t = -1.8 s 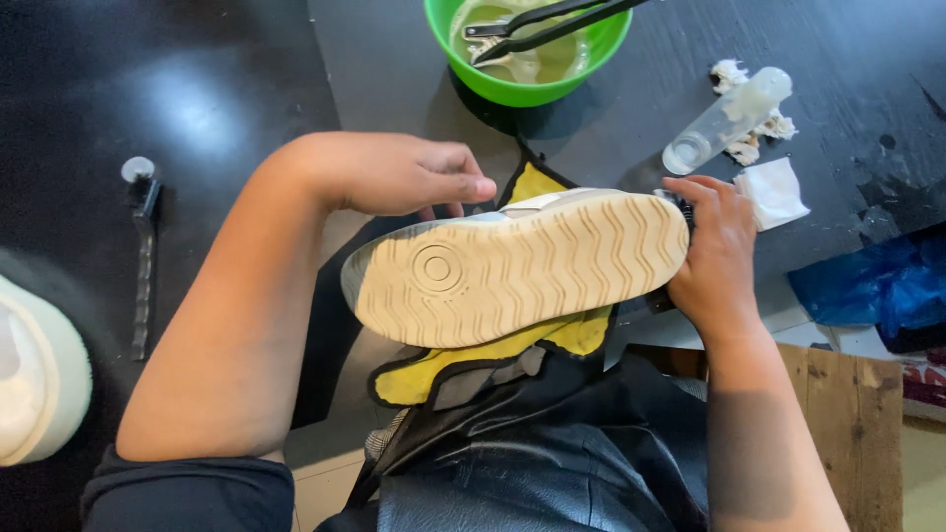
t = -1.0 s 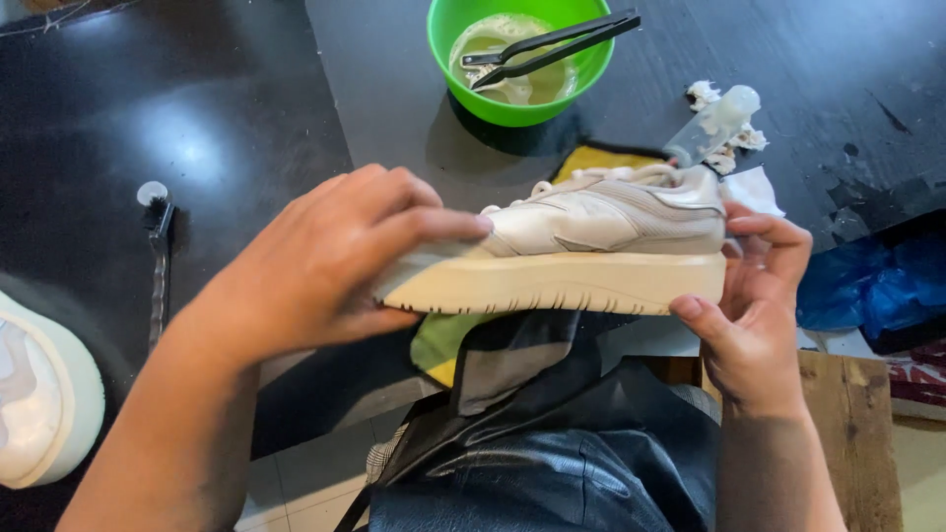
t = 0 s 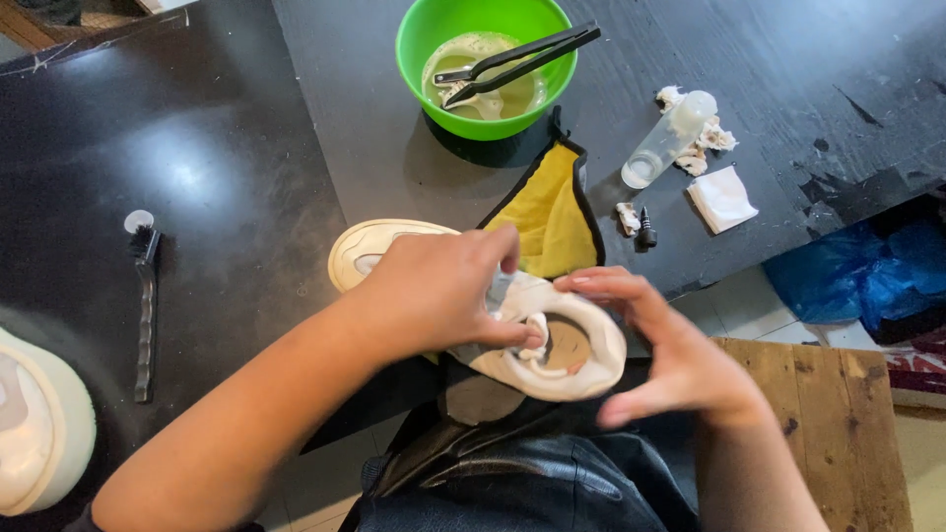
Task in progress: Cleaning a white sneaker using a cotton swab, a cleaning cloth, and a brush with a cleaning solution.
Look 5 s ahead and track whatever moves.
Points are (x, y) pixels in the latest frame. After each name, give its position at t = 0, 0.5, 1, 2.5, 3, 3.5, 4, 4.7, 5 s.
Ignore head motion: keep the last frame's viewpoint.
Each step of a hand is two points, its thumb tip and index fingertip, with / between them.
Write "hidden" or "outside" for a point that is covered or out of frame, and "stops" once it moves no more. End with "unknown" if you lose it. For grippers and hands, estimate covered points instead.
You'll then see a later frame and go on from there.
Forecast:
white and beige sneaker: (495, 307) (484, 333) (484, 328) (387, 123) (339, 114) (311, 129) (358, 219) (391, 233) (408, 243)
yellow and gray cleaning cloth: (540, 236) (551, 233) (554, 224) (499, 265) (517, 238) (528, 217) (516, 177) (530, 264) (549, 264)
left hand: (542, 348)/(502, 273) (491, 330)/(484, 326) (437, 283)/(411, 278) (374, 95)/(349, 106) (389, 94)/(366, 92) (402, 104)/(372, 121) (350, 126)/(332, 207) (487, 248)/(475, 271) (499, 267)/(486, 275)
right hand: (612, 424)/(579, 289) (590, 216)/(604, 219) (629, 403)/(573, 272) (575, 156)/(610, 189) (533, 86)/(515, 76) (529, 65)/(505, 64) (577, 121)/(538, 134) (556, 292)/(523, 298) (535, 317)/(534, 320)

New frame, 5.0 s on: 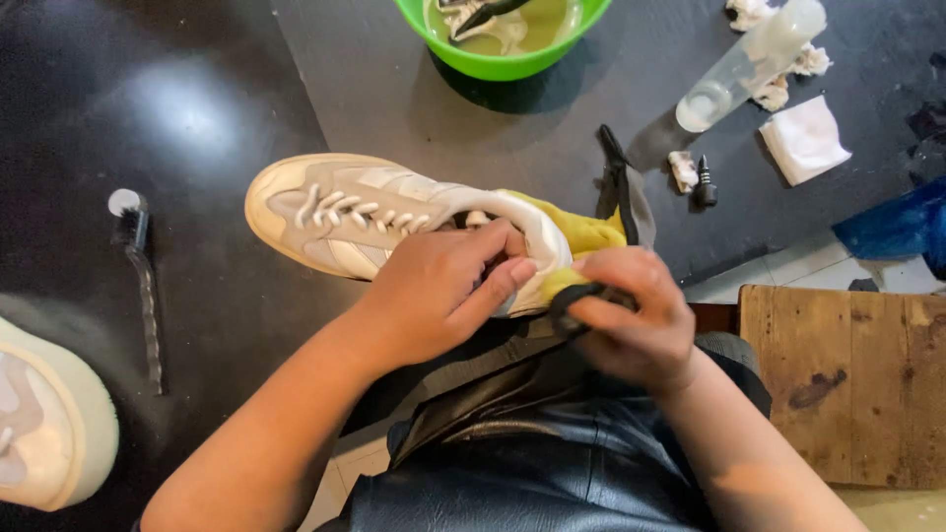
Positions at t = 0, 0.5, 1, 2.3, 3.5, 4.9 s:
yellow and gray cleaning cloth: (588, 248) (591, 242) (581, 248) (589, 242) (594, 225) (595, 211)
left hand: (526, 262)/(511, 266) (524, 265)/(511, 275) (524, 266)/(495, 280) (522, 266)/(499, 282) (541, 276)/(506, 271) (522, 280)/(500, 260)
right hand: (570, 314)/(568, 313) (557, 310)/(577, 292) (521, 320)/(515, 320) (554, 312)/(549, 305) (602, 277)/(571, 270) (578, 249)/(560, 232)

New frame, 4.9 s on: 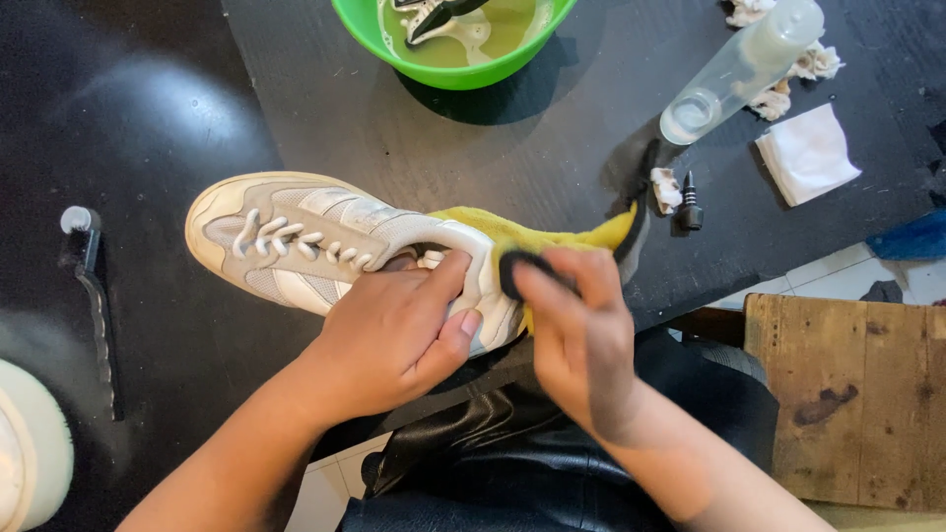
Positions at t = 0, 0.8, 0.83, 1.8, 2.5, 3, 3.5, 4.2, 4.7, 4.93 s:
white and beige sneaker: (355, 259) (357, 258) (357, 258) (363, 254) (385, 267) (393, 280) (382, 275) (349, 295) (370, 282) (366, 282)
yellow and gray cleaning cloth: (554, 244) (557, 258) (557, 258) (552, 248) (574, 282) (582, 300) (573, 317) (513, 326) (490, 325) (462, 348)
left hand: (475, 316)/(457, 291) (475, 316)/(462, 293) (475, 314)/(463, 288) (472, 311)/(454, 294) (514, 306)/(453, 318) (498, 294)/(451, 323) (418, 328)/(416, 318) (352, 129)/(300, 193) (388, 225)/(347, 236) (390, 181)/(329, 218)
right hand: (536, 285)/(515, 267) (529, 315)/(503, 317) (528, 308)/(501, 309) (544, 261)/(503, 237) (577, 251)/(557, 224) (577, 251)/(558, 226) (578, 249)/(562, 226) (579, 248)/(560, 231) (564, 330)/(514, 341) (489, 404)/(454, 420)

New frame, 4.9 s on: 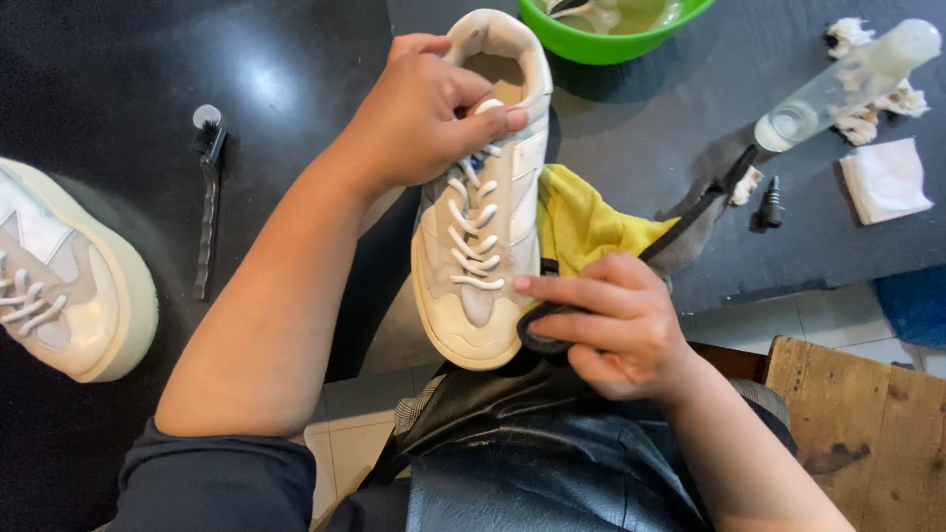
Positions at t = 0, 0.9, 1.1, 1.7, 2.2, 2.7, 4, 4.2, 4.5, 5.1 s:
yellow and gray cleaning cloth: (594, 239) (559, 213) (545, 202) (534, 163) (561, 191) (538, 254) stops
black scrubbing brush: (208, 210) (208, 210) (208, 210) (208, 210) (208, 210) hidden (615, 223) (598, 148) (593, 146) (584, 131)
left hand: (523, 116)/(460, 138) (529, 129)/(477, 131) (529, 119)/(471, 127) (533, 120)/(470, 133) (485, 146)/(474, 95) (230, 170)/(233, 150) (479, 117)/(464, 147) (480, 116)/(470, 131) (467, 109)/(493, 83) (480, 98)/(456, 108)
right hand: (578, 320)/(538, 333) (585, 319)/(565, 328) (568, 296)/(532, 298) (561, 251)/(533, 252) (638, 157)/(649, 114) (552, 221)/(541, 206) (549, 217)/(558, 185) (527, 143)/(530, 99) (541, 161)/(535, 128) (520, 120)/(538, 126)

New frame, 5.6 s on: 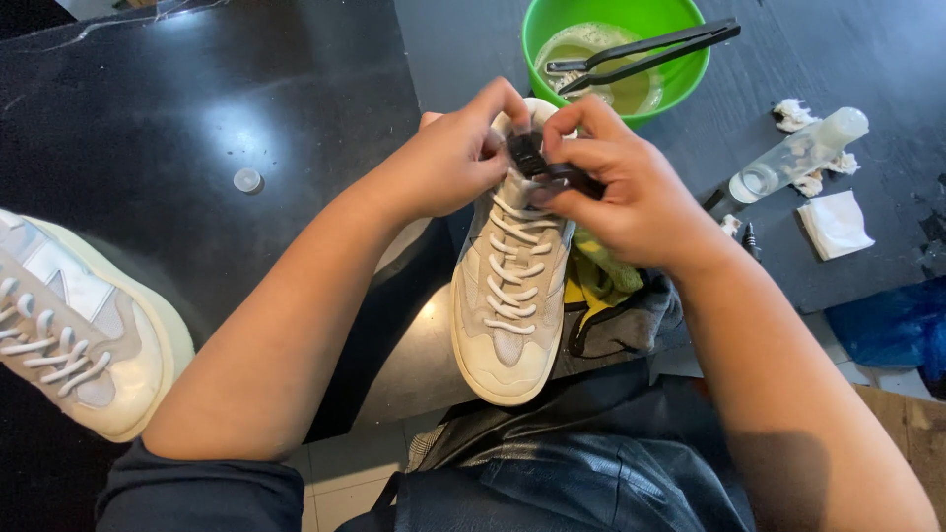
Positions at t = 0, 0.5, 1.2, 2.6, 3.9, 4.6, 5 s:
white and beige sneaker: (513, 259) (525, 256) (640, 235) (521, 235) (519, 217) outside outside
black scrubbing brush: (573, 177) (624, 128) (896, 275) (633, 321) (620, 225) outside outside
left hand: (504, 163)/(518, 135) (542, 170)/(525, 186) (476, 174)/(473, 205) (552, 276)/(491, 295) (514, 251)/(530, 261) outside (858, 520)/(808, 512)
right hand: (529, 194)/(540, 190) (584, 144)/(603, 140) (778, 259)/(743, 161) (627, 290)/(653, 323) (539, 282)/(595, 262) outside outside

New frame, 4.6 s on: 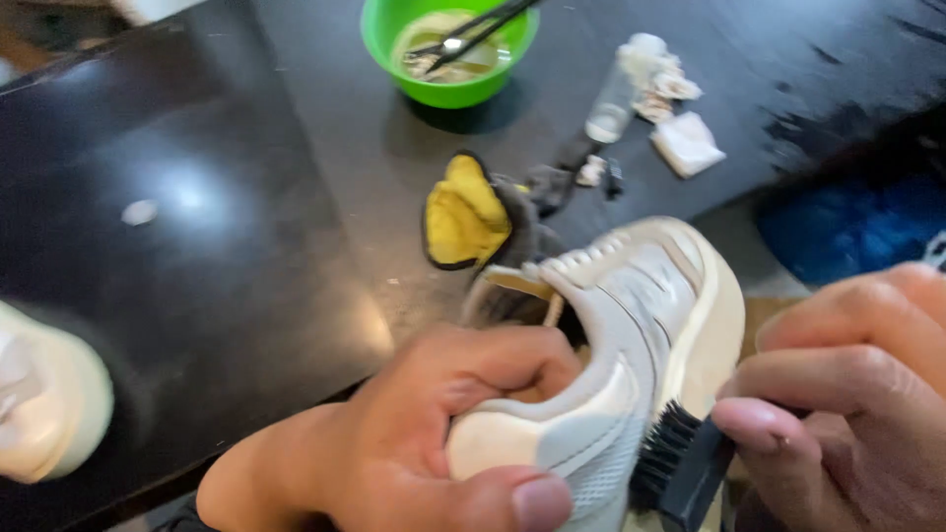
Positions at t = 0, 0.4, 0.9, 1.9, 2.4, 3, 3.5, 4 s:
white and beige sneaker: (599, 377) (697, 419) (678, 411) (698, 402) (711, 394) (704, 397) (707, 389) (696, 382)
black scrubbing brush: (709, 451) (817, 419) (790, 424) (832, 400) (887, 381) (898, 366) (887, 363) (859, 415)
left hand: (559, 486)/(535, 438) (710, 391)/(672, 396) (694, 383)/(671, 404) (715, 395)/(681, 410) (748, 367)/(735, 388) (735, 365)/(712, 391) (734, 359)/(709, 388) (721, 356)/(692, 385)
right hand: (734, 404)/(725, 382) (750, 395)/(779, 440) (745, 388)/(768, 442) (766, 375)/(795, 414) (798, 369)/(828, 405) (808, 345)/(839, 386) (809, 340)/(841, 388) (796, 354)/(833, 397)

